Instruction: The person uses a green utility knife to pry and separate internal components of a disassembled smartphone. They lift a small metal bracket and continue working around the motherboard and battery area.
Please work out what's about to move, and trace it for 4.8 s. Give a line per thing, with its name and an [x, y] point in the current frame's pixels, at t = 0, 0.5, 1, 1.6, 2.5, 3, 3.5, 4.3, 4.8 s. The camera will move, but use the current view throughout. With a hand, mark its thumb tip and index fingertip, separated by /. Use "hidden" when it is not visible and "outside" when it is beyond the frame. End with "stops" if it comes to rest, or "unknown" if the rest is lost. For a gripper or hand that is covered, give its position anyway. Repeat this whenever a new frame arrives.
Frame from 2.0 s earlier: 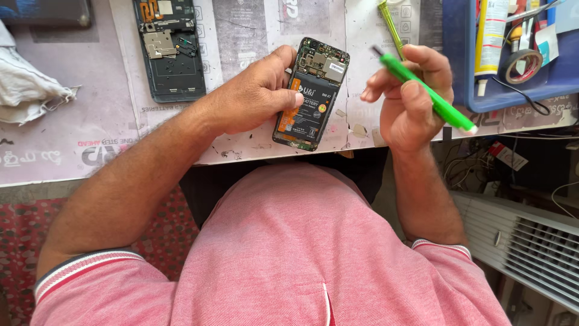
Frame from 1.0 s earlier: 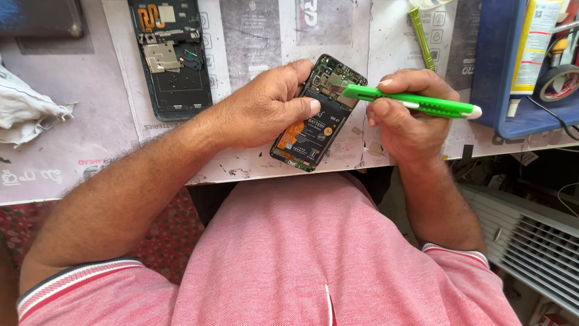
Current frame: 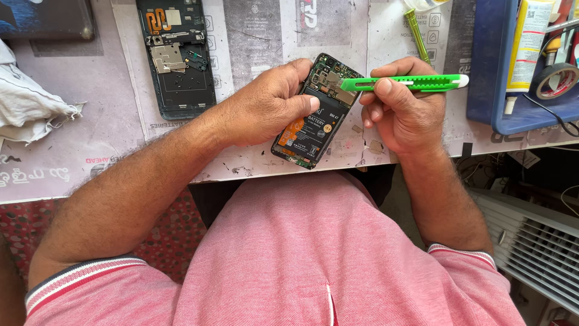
opened smartphone with exposed battery: [318, 111] [317, 110] [317, 108] [318, 109] [320, 108] [319, 106] [320, 103] [316, 87] [315, 84]
green utility knife: [403, 83] [415, 86] [409, 94] [410, 84] [402, 93] [408, 95] [411, 94] [425, 99] [421, 102]
left hand: [318, 103]/[326, 93] [317, 102]/[329, 91] [314, 100]/[328, 88] [317, 101]/[321, 93] [318, 100]/[328, 90] [315, 99]/[324, 88] [317, 97]/[326, 86] [310, 80]/[322, 56] [313, 90]/[315, 68]
right hand: [388, 82]/[381, 77] [397, 82]/[397, 80] [386, 91]/[389, 84] [393, 82]/[393, 79] [379, 97]/[381, 83] [386, 98]/[388, 85] [389, 97]/[391, 87] [406, 102]/[410, 86] [395, 98]/[406, 82]

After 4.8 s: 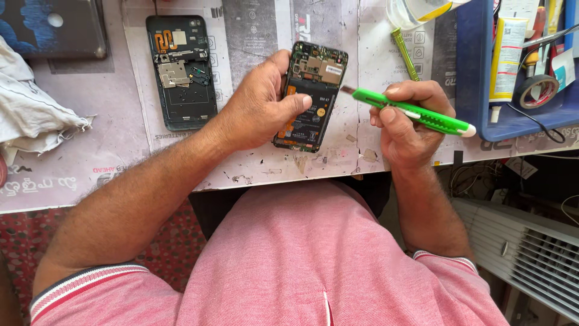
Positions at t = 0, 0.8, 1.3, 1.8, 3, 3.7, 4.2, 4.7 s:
opened smartphone with exposed battery: [310, 97] [313, 122] [314, 120] [314, 117] [309, 92] [310, 97] [310, 104] [310, 104]
green utility knife: [410, 111] [412, 100] [388, 111] [425, 102] [430, 113] [422, 120] [423, 119] [412, 126]
left hand: [309, 102]/[310, 82] [309, 121]/[319, 102] [301, 129]/[323, 97] [297, 124]/[319, 98] [296, 90]/[307, 70] [300, 100]/[315, 71] [307, 112]/[318, 83] [305, 110]/[317, 81]
right hand: [386, 108]/[396, 94] [390, 98]/[398, 86] [364, 119]/[372, 95] [406, 97]/[415, 88] [410, 111]/[419, 96] [406, 119]/[407, 103] [397, 110]/[409, 97] [381, 118]/[391, 105]

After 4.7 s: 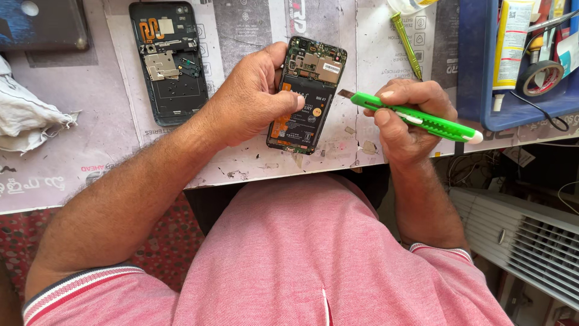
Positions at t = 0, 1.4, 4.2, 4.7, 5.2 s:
opened smartphone with exposed battery: [307, 95] [302, 76] [306, 74] [304, 74] [312, 61]
green utility knife: [413, 117] [402, 98] [343, 90] stops
left hand: [302, 101]/[314, 71] [298, 82]/[302, 47] [286, 86]/[295, 46] [291, 91]/[300, 44] [316, 67]/[329, 24]
right hand: [381, 109]/[391, 95] [374, 94]/[379, 84] [298, 174]/[278, 155] [292, 142]/[278, 129] [295, 184]/[282, 171]

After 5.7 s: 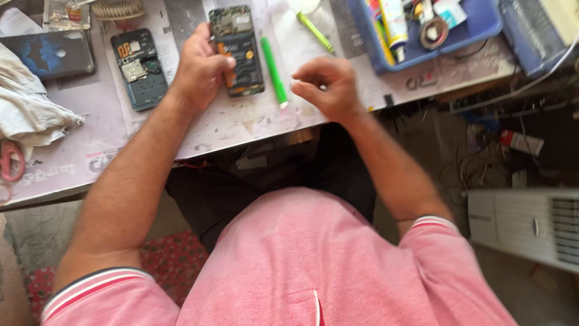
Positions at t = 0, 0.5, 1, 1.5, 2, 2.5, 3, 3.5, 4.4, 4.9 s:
green utility knife: [273, 71] [273, 71] [273, 71] [273, 71] [273, 71] [273, 71] [273, 71] [273, 62] [295, 20] [311, 32]
left hand: [241, 54]/[239, 11] [237, 55]/[230, 11] [234, 47]/[231, 4] [249, 34]/outside [238, 44]/outside [236, 45]/[242, 4] [234, 46]/[241, 15] [225, 53]/[229, 21] unknown
right hand: [285, 85]/[290, 77] [280, 97]/[284, 85] [280, 109]/[282, 97] [273, 110]/[276, 97] [279, 84]/[277, 61] [265, 57]/[269, 50] [253, 33]/[256, 37] [267, 76]/[258, 49] [299, 34]/[316, 13] [332, 47]/[337, 21]

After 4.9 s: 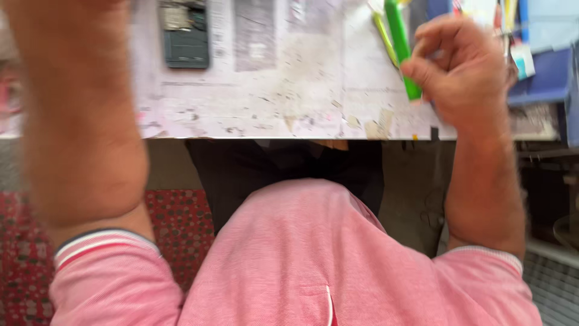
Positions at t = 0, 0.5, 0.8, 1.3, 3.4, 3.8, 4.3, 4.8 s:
green utility knife: [401, 47] [363, 58] [363, 58] [363, 58] [363, 58] [363, 58] [368, 29] [376, 94]
purple and green toothbrush: hidden hidden hidden hidden [484, 56] [362, 39] [348, 77] [348, 77]
right hand: [404, 64]/[420, 38] [375, 61]/[389, 50] [399, 48]/[409, 32] [357, 73]/[369, 54] [556, 8]/[539, 8] [352, 65]/[373, 52] [347, 34]/[369, 11] [334, 26]/[326, 16]

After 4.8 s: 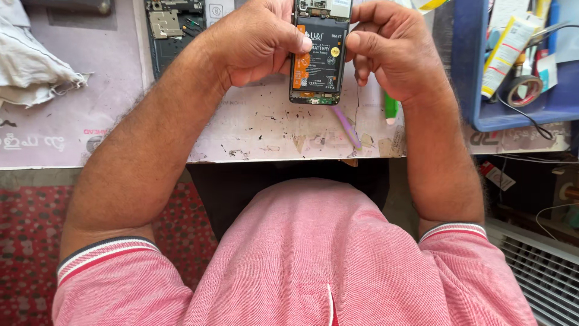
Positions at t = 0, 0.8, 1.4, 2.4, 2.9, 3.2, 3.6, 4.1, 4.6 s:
opened smartphone with exposed battery: [320, 43] [298, 40] [310, 47] [310, 71] [310, 77] [306, 77] [314, 75] [317, 77] [314, 92]
purple and green toothbrush: [344, 122] [327, 84] [376, 103] stops
left hand: [309, 45]/[329, 17] [286, 15]/[289, 13] [294, 32]/[302, 33] [294, 72]/[321, 46] [293, 75]/[321, 45] [292, 80]/[323, 56] [299, 73]/[325, 37] [295, 76]/[328, 31] [292, 83]/[328, 48]
right hand: [352, 35]/[342, 20] [328, 111]/[337, 101] [337, 44]/[338, 25] [348, 51]/[338, 39] [348, 54]/[333, 34] [348, 60]/[338, 41] [350, 51]/[344, 34] [356, 64]/[362, 35] [353, 76]/[355, 46]

